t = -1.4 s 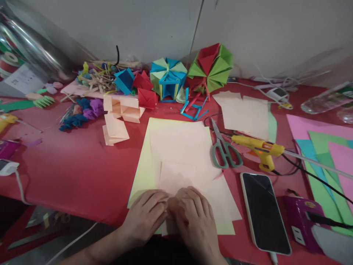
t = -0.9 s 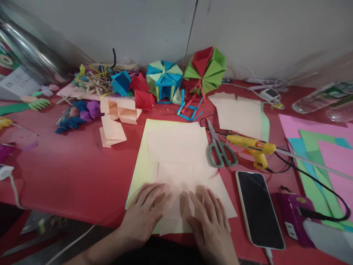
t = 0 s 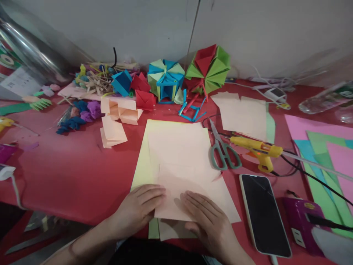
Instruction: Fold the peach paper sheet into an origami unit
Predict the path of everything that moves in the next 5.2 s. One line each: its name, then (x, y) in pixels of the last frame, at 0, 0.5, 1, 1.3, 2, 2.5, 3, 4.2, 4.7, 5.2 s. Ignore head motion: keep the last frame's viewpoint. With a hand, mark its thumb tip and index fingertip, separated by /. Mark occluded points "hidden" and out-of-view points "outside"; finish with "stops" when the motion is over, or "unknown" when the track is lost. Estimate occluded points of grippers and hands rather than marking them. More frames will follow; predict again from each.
peach paper sheet: (176, 192) (176, 178) (176, 178) (180, 177) (176, 181) (176, 180) (185, 176) (189, 200) (189, 207) (187, 199)
left hand: (161, 208)/(168, 196) (161, 184)/(162, 165) (180, 212)/(183, 184) (178, 200)/(178, 173) (163, 218)/(163, 181) (171, 188)/(174, 172) (176, 177)/(176, 188) (189, 189)/(198, 201) (188, 194)/(186, 205) unknown
right hand: (184, 226)/(181, 200) (192, 180)/(194, 171) (191, 181)/(188, 169) (190, 180)/(187, 168) (200, 194)/(190, 174) (187, 191)/(183, 178) (195, 176)/(194, 184) (195, 192)/(190, 192) (188, 195)/(187, 206) (234, 192)/(231, 194)

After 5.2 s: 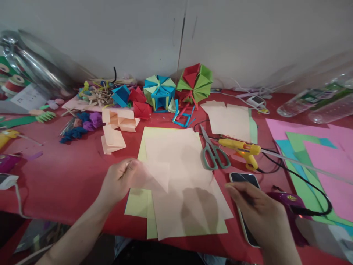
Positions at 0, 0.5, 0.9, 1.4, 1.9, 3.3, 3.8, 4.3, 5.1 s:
peach paper sheet: (180, 194) (178, 188) (177, 183) (178, 180) (154, 171) (174, 172) (174, 173) (176, 171) (175, 165)
right hand: (221, 185)/(218, 188) (186, 179)/(186, 183) (184, 180)/(187, 190) (176, 186)/(183, 199) (211, 184)/(217, 199) (178, 158)/(178, 163) (178, 157)/(178, 162) (178, 158)/(179, 162) (184, 157)/(185, 162)

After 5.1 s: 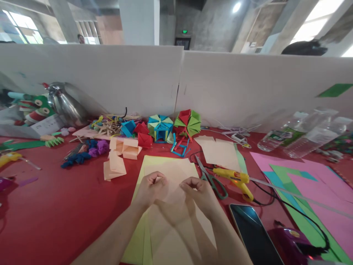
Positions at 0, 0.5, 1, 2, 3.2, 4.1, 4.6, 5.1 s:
peach paper sheet: (173, 192) (173, 180) (167, 185) (164, 175) (173, 217) (167, 214) (165, 191) (170, 182)
left hand: (167, 179)/(165, 183) (167, 165)/(164, 168) (161, 177)/(162, 190) (159, 179)/(155, 200) (169, 208)/(167, 227) (161, 191)/(153, 205) (148, 174)/(140, 186) (164, 185)/(162, 197)
right hand: (181, 183)/(183, 189) (185, 173)/(185, 169) (173, 183)/(175, 187) (177, 181)/(175, 191) (169, 197)/(170, 203) (172, 196)/(172, 205) (190, 180)/(188, 177) (171, 189)/(175, 191)

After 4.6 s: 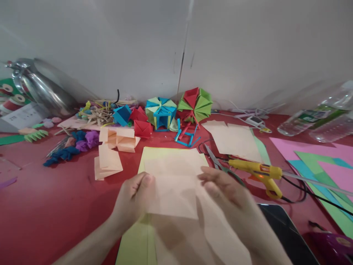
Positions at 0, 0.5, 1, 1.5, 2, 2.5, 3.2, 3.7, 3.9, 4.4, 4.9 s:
peach paper sheet: (173, 196) (178, 183) (174, 185) (172, 180) (180, 203) (179, 223) (184, 206) (181, 211) (181, 217) (184, 206) hidden
peach paper sheet: hidden hidden hidden hidden hidden hidden hidden (173, 178) (169, 185) (161, 189) (158, 188)
left hand: (149, 173)/(140, 190) (170, 187)/(168, 201) (173, 192)/(177, 209) (172, 192)/(169, 212) (162, 183)/(164, 175) (167, 252)/(174, 215) (163, 198)/(169, 175) (160, 199)/(178, 184) (162, 211)/(181, 202) (161, 210)/(179, 192) (166, 223)/(185, 214)
right hand: (206, 180)/(202, 175) (180, 192)/(186, 193) (172, 192)/(178, 205) (187, 185)/(191, 191) (197, 187)/(199, 187) (200, 225)/(194, 217) (195, 220)/(190, 201) (183, 234)/(183, 202) (190, 236)/(181, 202) (208, 228)/(199, 199) unknown

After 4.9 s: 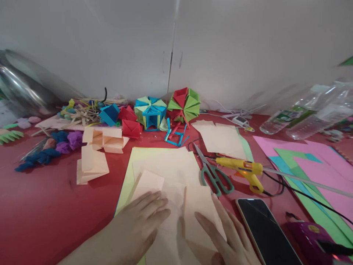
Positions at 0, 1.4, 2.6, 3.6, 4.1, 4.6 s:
peach paper sheet: hidden (182, 218) (189, 232) (186, 231) (181, 228) (182, 227)
peach paper sheet: (146, 189) (147, 188) (143, 208) hidden hidden hidden
left hand: (153, 225)/(173, 214) (168, 221)/(162, 233) outside/(178, 230) (166, 246)/(185, 216) (176, 252)/(184, 208) (174, 251)/(185, 208)

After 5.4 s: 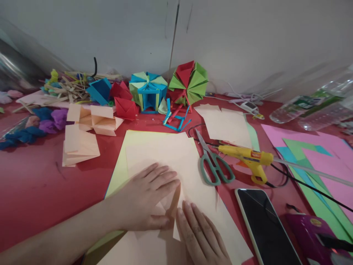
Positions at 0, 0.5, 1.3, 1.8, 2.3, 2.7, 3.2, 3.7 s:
peach paper sheet: (178, 208) (176, 207) (175, 207) (175, 212) (171, 213) stops
left hand: (171, 219)/(181, 182) (165, 217)/(179, 182) (165, 205)/(179, 182) (166, 202)/(179, 181) (164, 203)/(180, 181) (166, 216)/(181, 203) (168, 210)/(181, 201) (166, 209)/(180, 195)
right hand: (195, 240)/(177, 212) (189, 241)/(175, 215) (181, 241)/(169, 215) (189, 245)/(171, 218) (181, 247)/(166, 221) (180, 246)/(168, 221) (182, 246)/(168, 222) (183, 247)/(172, 222)

